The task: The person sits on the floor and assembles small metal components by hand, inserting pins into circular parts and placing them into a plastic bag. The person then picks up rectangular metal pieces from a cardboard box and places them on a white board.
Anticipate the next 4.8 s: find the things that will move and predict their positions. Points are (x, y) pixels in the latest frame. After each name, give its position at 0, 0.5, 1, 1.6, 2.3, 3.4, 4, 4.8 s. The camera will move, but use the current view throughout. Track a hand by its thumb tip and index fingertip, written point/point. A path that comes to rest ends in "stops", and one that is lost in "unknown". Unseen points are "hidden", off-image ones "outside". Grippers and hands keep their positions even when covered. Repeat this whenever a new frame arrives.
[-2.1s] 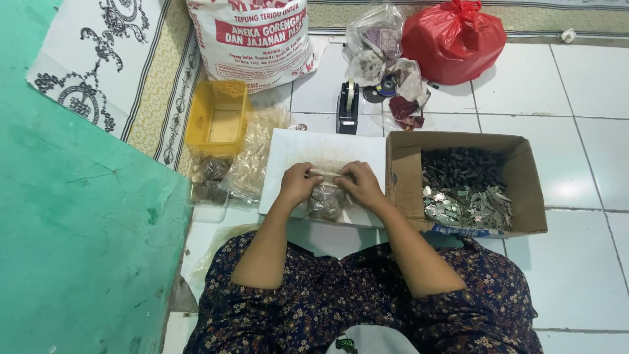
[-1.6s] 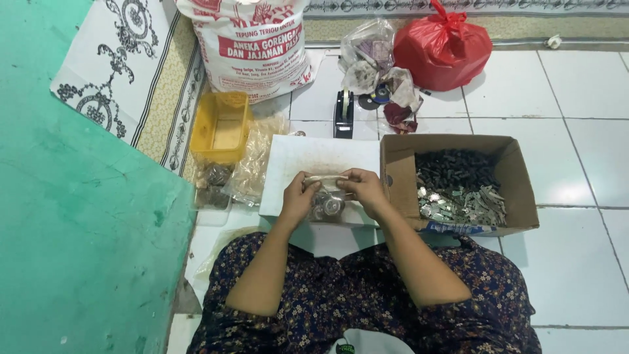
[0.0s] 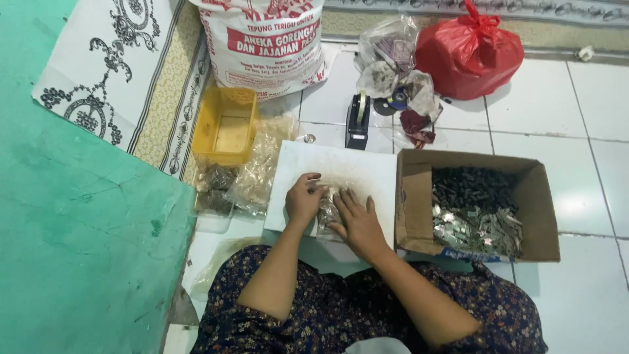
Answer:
clear plastic bag of round metal parts: (330, 208) (337, 210) (338, 209) (337, 211) (337, 211) (338, 216) stops
left hand: (326, 189)/(320, 178) (326, 187)/(319, 179) (325, 188)/(318, 178) (325, 190)/(318, 180) (325, 189)/(317, 179) (328, 189)/(320, 178) (335, 194)/(331, 185) (333, 189)/(329, 188)
right hand: (327, 226)/(333, 198) (364, 140)/(366, 136) (362, 134)/(370, 138) (360, 135)/(370, 139) (364, 152)/(370, 150) (337, 197)/(339, 199) (335, 201)/(339, 198) (339, 199)/(346, 205)

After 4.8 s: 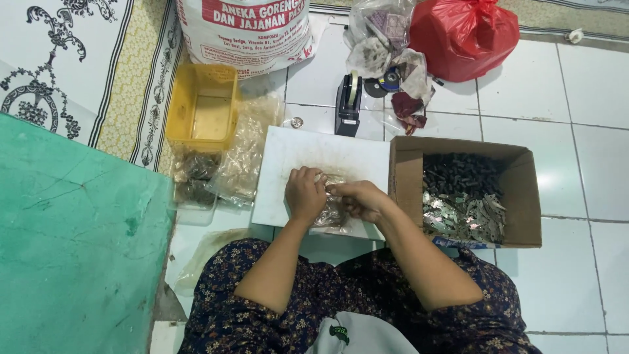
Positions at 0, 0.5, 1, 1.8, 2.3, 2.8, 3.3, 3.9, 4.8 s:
clear plastic bag of round metal parts: (332, 206) (332, 203) (331, 203) (330, 203) (342, 191) (334, 200) (342, 197) (338, 204) (342, 196)
left hand: (324, 178)/(320, 176) (323, 178)/(320, 176) (325, 177)/(320, 176) (329, 180)/(322, 176) (342, 179)/(333, 172) (294, 200)/(282, 190) (337, 199)/(327, 190) (349, 201)/(340, 189) (337, 216)/(339, 200)
right hand: (332, 189)/(339, 195) (337, 202)/(336, 194) (330, 192)/(336, 190) (332, 188)/(347, 183) (355, 204)/(359, 188) (366, 201)/(370, 191) (359, 203)/(367, 184) (346, 203)/(349, 205) (359, 201)/(361, 193)

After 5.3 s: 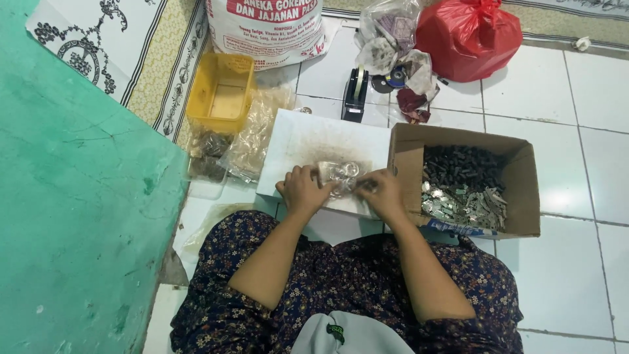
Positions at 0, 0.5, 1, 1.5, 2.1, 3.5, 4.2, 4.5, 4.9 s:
clear plastic bag of round metal parts: (341, 177) (339, 178) (339, 178) (341, 187) (305, 172) (210, 163) (204, 164) stops
left hand: (334, 185)/(315, 174) (344, 185)/(323, 169) (340, 179)/(332, 167) (342, 176)/(333, 168) (296, 168)/(288, 154) (205, 174)/(192, 156) (281, 151)/(283, 137) (375, 162)/(382, 148) (433, 200)/(441, 194)
right hand: (356, 192)/(360, 181) (350, 199)/(356, 179) (347, 191)/(350, 181) (349, 186)/(354, 181) (306, 176)/(319, 166) (221, 189)/(212, 171) (299, 162)/(297, 145) (388, 169)/(391, 156) (453, 203)/(458, 195)

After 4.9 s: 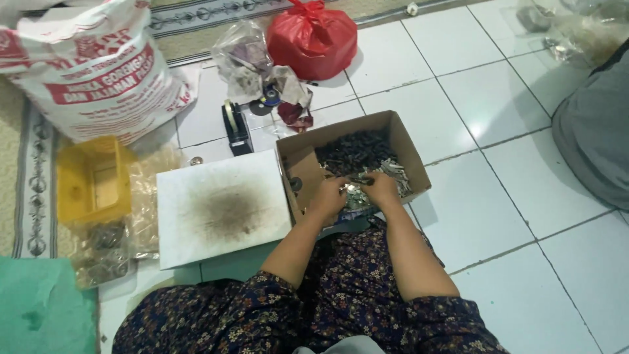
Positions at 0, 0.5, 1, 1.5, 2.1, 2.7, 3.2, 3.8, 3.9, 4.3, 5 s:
bunch of rectangular metal pieces: hidden hidden (346, 189) (346, 192) (342, 183) (348, 188) (346, 185) (339, 183) (318, 190) (247, 215) (240, 215)
left hand: (344, 191)/(349, 183) (345, 204)/(343, 191) (341, 200)/(342, 193) (344, 196)/(343, 193) (341, 182)/(339, 179) (347, 191)/(345, 186) (344, 181)/(337, 178) (334, 178)/(328, 178) (310, 188)/(305, 185) (238, 213)/(232, 210) (215, 209)/(214, 201)
right hand: (363, 186)/(365, 176) (356, 202)/(358, 180) (356, 196)/(354, 188) (350, 198)/(351, 189) (345, 187)/(349, 181) (353, 188)/(354, 184) (351, 183)/(353, 180) (340, 182)/(344, 175) (318, 189)/(321, 180) (246, 215)/(246, 204) (252, 206)/(247, 199)

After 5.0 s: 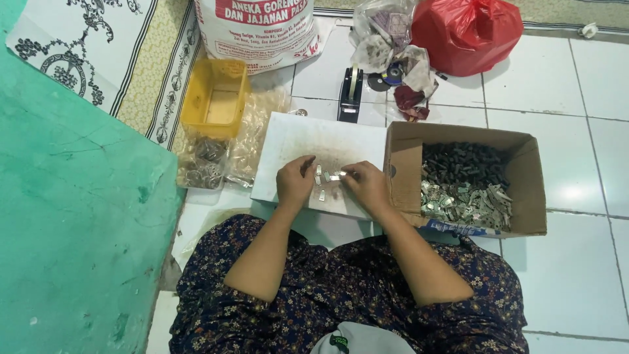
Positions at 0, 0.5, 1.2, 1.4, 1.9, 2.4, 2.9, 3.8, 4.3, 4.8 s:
bunch of rectangular metal pieces: hidden hidden hidden hidden (437, 196) (437, 194) (442, 191) (331, 179) (328, 171) (325, 175)
left hand: (313, 166)/(313, 158) (326, 187)/(322, 179) (443, 203)/(446, 197) (428, 208)/(431, 196) (429, 204)/(431, 201) (434, 192)/(433, 189) (443, 192)/(437, 184) (335, 182)/(325, 174) (322, 175)/(318, 165) (357, 172)/(360, 164)
right hand: (345, 178)/(343, 169) (342, 180)/(348, 174) (457, 203)/(459, 192) (443, 215)/(448, 192) (438, 207)/(439, 199) (441, 199)/(440, 197) (449, 193)/(451, 189) (336, 183)/(340, 170) (336, 177)/(336, 164) (397, 167)/(396, 156)

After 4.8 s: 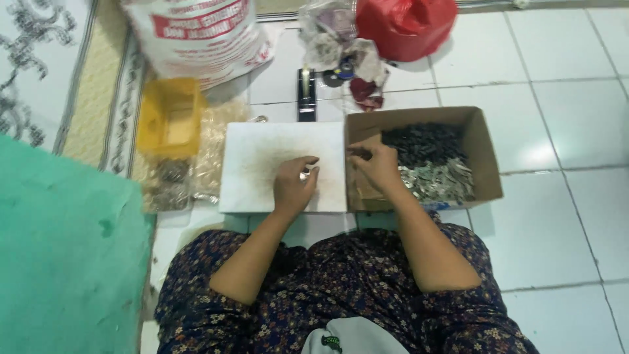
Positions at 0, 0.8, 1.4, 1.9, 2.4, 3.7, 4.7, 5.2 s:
bunch of rectangular metal pieces: hidden hidden (398, 175) (401, 171) (404, 169) (288, 174) (292, 176) (292, 176)
left hand: (316, 169)/(316, 160) (392, 184)/(398, 179) (392, 186)/(391, 182) (394, 171)/(398, 161) (400, 170)/(398, 159) (284, 176)/(277, 165) (401, 178)/(405, 169) (395, 179)/(400, 170)
right hand: (354, 157)/(352, 146) (420, 184)/(418, 182) (406, 188)/(406, 179) (411, 176)/(411, 172) (415, 170)/(418, 161) (289, 173)/(293, 164) (419, 176)/(421, 167) (409, 184)/(411, 167)

